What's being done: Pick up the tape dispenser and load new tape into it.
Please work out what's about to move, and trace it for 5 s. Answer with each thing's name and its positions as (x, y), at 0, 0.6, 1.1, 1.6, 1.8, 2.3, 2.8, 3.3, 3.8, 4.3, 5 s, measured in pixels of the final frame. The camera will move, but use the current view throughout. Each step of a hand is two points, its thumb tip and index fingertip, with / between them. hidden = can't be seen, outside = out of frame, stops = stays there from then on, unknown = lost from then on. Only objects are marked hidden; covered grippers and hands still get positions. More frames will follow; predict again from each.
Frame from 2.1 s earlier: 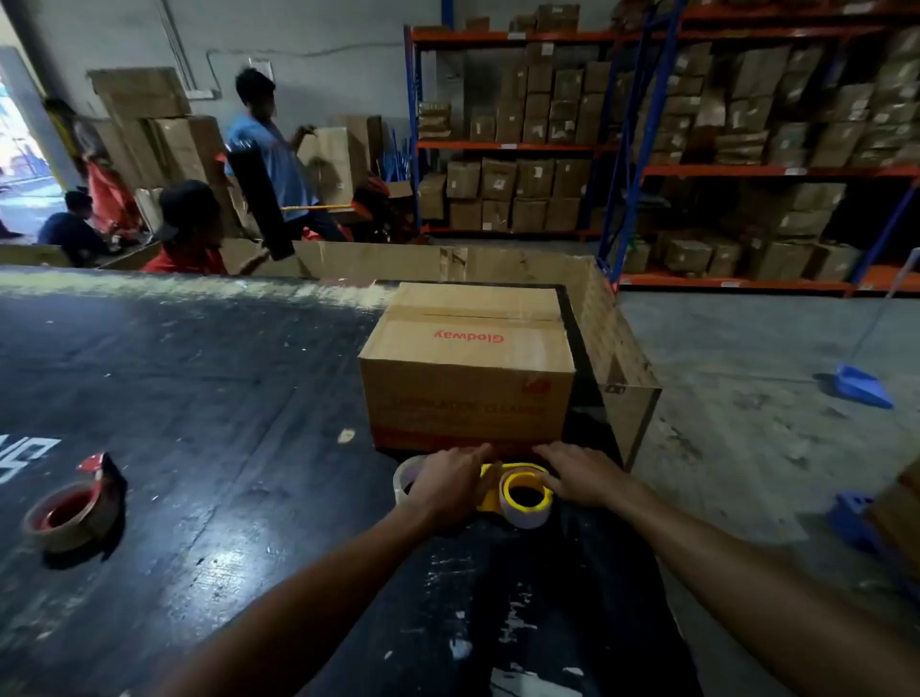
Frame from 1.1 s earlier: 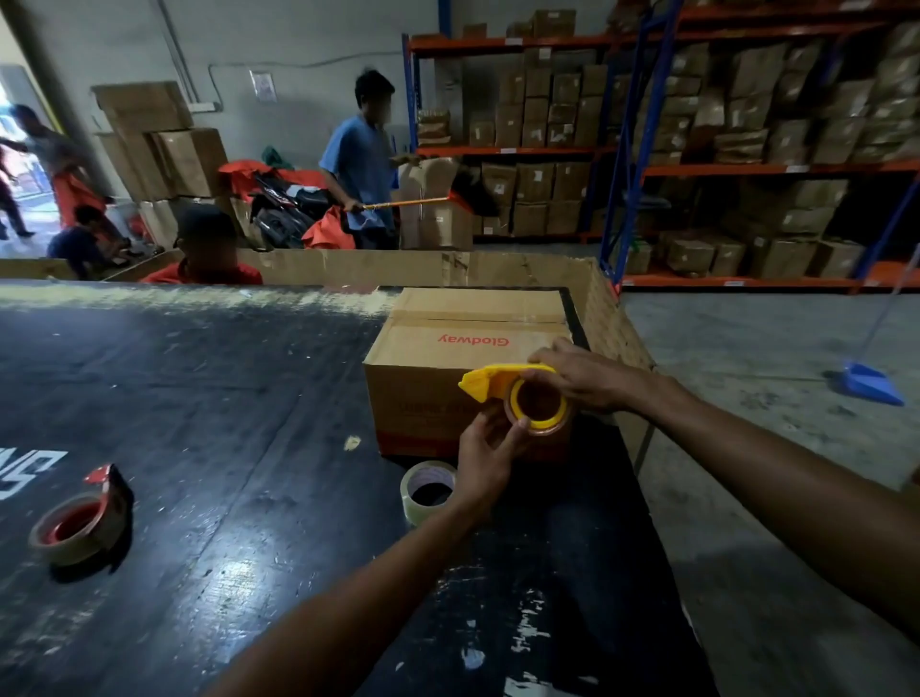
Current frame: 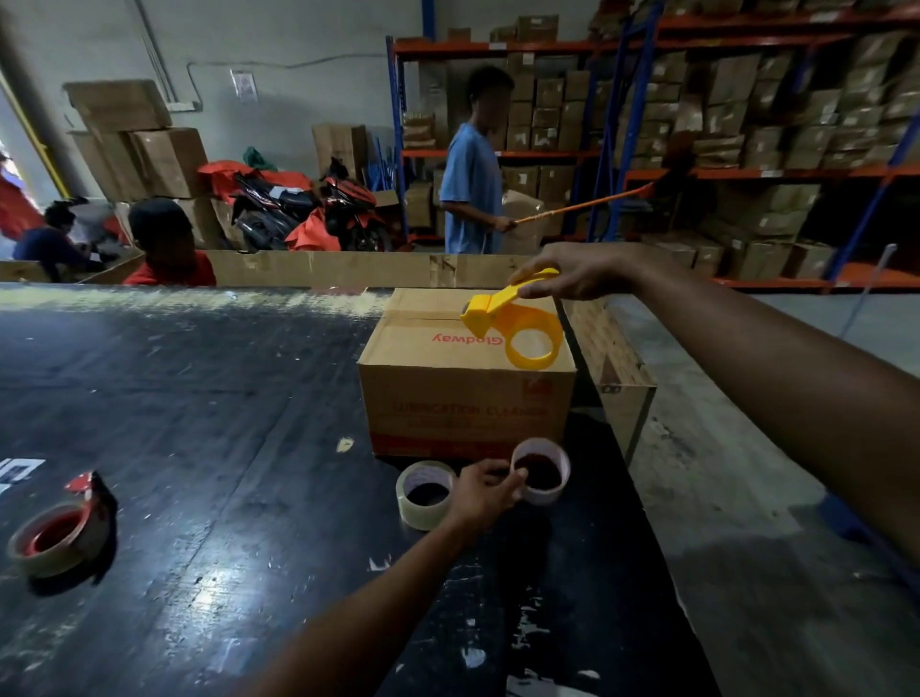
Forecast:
yellow tape dispenser: (517, 322) (508, 333) (479, 341) (456, 345) (444, 343) (441, 325) (462, 313) (460, 317) (473, 326) stops
empty white tape core: (539, 470) (536, 489) stops
clear tape roll: (425, 494) (425, 494) (418, 488) (446, 418) (452, 368) (454, 353) (472, 335) (471, 340) (485, 351) stops
left hand: (526, 475)/(517, 479) (523, 476)/(501, 504) (450, 509)/(391, 448) (470, 454)/(426, 389) (486, 402)/(423, 341) (486, 384)/(429, 334) (508, 365)/(441, 317) (499, 383)/(442, 309) (482, 396)/(452, 315) (491, 401)/(455, 316) (497, 392)/(465, 315)
right hand: (518, 291)/(511, 286) (512, 299)/(498, 292) (482, 309)/(472, 305) (462, 318)/(455, 315) (453, 315)/(447, 313) (469, 287)/(461, 287) (479, 324)/(471, 312) (472, 330)/(470, 327) (485, 339)/(484, 340) (487, 345)/(487, 346) (493, 337)/(494, 337)

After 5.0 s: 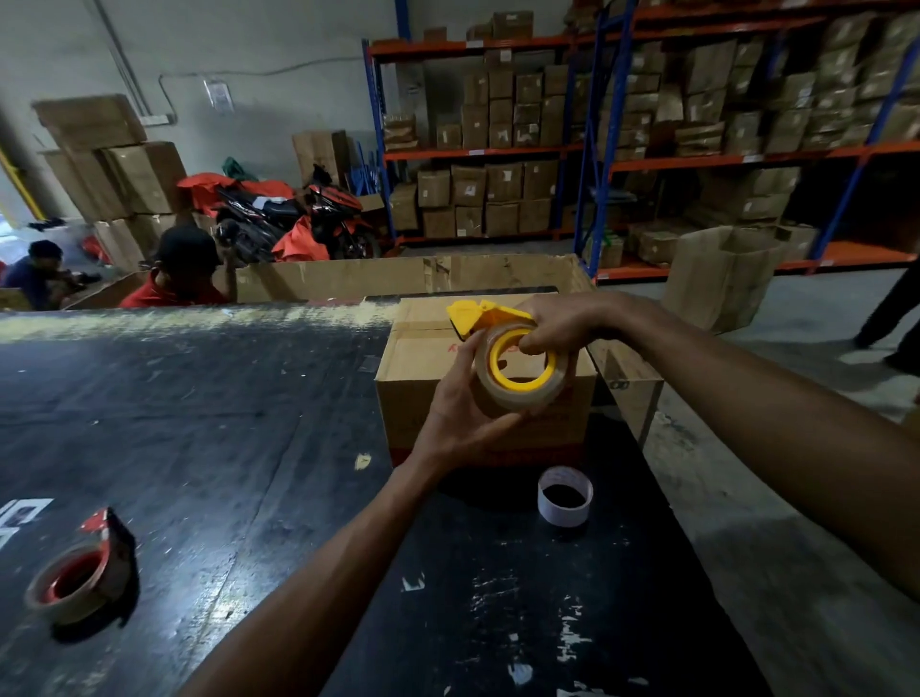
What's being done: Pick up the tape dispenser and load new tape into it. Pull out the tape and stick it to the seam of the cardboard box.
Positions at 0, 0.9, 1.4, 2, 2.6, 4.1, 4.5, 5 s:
yellow tape dispenser: (506, 341) (483, 314) (494, 324) (485, 308) (481, 303) (506, 300) (519, 328) (527, 329)
clear tape roll: (522, 365) (495, 342) (513, 347) (505, 334) (496, 327) (526, 324) (543, 349) (553, 350)
left hand: (528, 404)/(489, 328) (521, 384)/(458, 319) (510, 390)/(480, 313) (507, 385)/(456, 310) (515, 370)/(445, 305) (475, 361)/(469, 346) (445, 339)/(444, 336) (457, 365)/(474, 376)
right hand: (517, 348)/(516, 347) (493, 328)/(484, 315) (503, 330)/(492, 320) (495, 315)/(486, 309) (490, 312)/(479, 300) (514, 301)/(503, 295) (525, 327)/(507, 315) (534, 328)/(509, 294)

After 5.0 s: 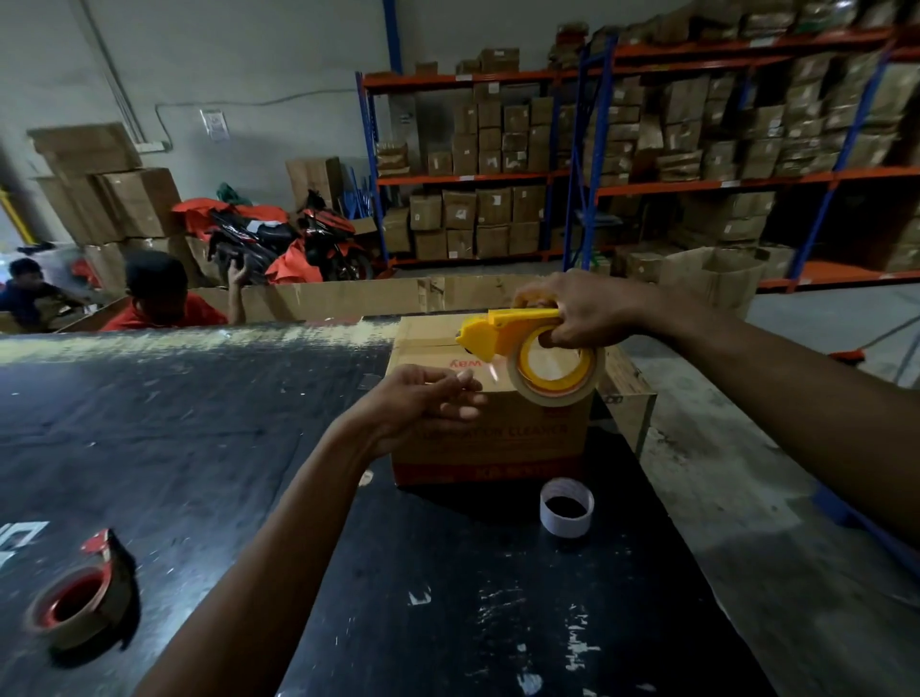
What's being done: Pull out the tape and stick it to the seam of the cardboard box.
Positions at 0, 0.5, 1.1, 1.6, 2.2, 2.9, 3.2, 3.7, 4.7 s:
yellow tape dispenser: (529, 342) (533, 341) (537, 337) (529, 356) (535, 351) (568, 313) (571, 312) (565, 314) (554, 323)
clear tape roll: (555, 362) (559, 363) (561, 365) (545, 383) (551, 385) (582, 346) (584, 343) (579, 346) (570, 354)
left hand: (464, 377)/(480, 388) (500, 382)/(533, 406) (508, 376)/(518, 381) (471, 347)/(477, 356) (501, 344)/(510, 353) (536, 310)/(540, 326) (536, 316)/(545, 326) (536, 326)/(542, 329) (527, 331)/(537, 337)
right hand: (536, 341)/(512, 310) (540, 340)/(513, 310) (547, 341)/(508, 293) (531, 358)/(514, 310) (539, 361)/(531, 295) (571, 324)/(566, 266) (576, 323)/(570, 268) (571, 323)/(564, 270) (560, 331)/(553, 277)

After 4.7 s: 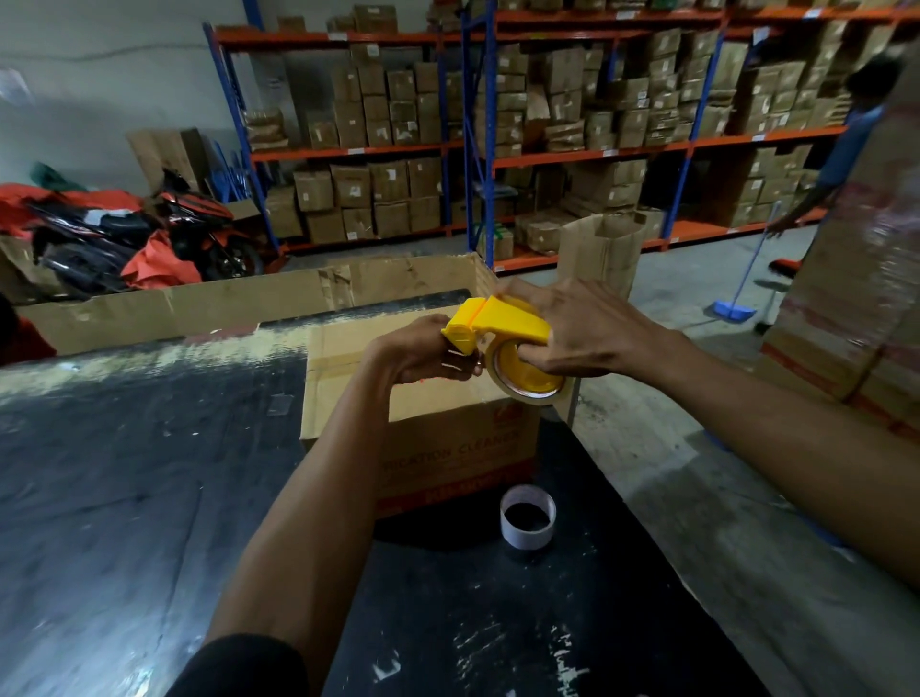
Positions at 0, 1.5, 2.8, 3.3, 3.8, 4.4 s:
yellow tape dispenser: (506, 333) (483, 359) (475, 369) (474, 374) (480, 385) (490, 402)
clear tape roll: (528, 368) (504, 394) (502, 384) (502, 387) (509, 396) (519, 421)
left hand: (471, 341)/(484, 348) (472, 332)/(468, 338) (460, 328)/(465, 325) (458, 361)/(469, 333) (469, 368)/(473, 335) (482, 376)/(481, 340)
right hand: (514, 343)/(497, 280) (467, 352)/(487, 340) (465, 357)/(494, 348) (454, 351)/(477, 352) (458, 362)/(488, 358) (474, 386)/(501, 375)

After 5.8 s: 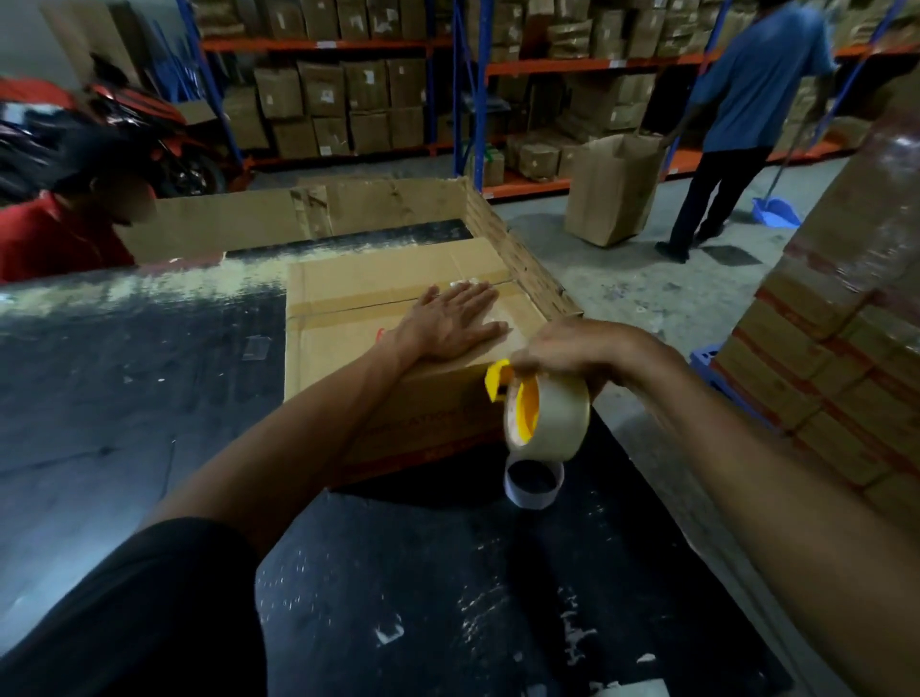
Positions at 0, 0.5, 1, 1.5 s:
yellow tape dispenser: (515, 394) (474, 484) (406, 516) (404, 506)
clear tape roll: (546, 414) (497, 505) (428, 526) (426, 516)
left hand: (499, 324)/(491, 288) (459, 297)/(449, 257) (367, 338)/(354, 310) (367, 338)/(351, 310)
right hand: (507, 368)/(528, 377) (472, 480)/(482, 459) (410, 507)/(397, 489) (398, 496)/(387, 484)

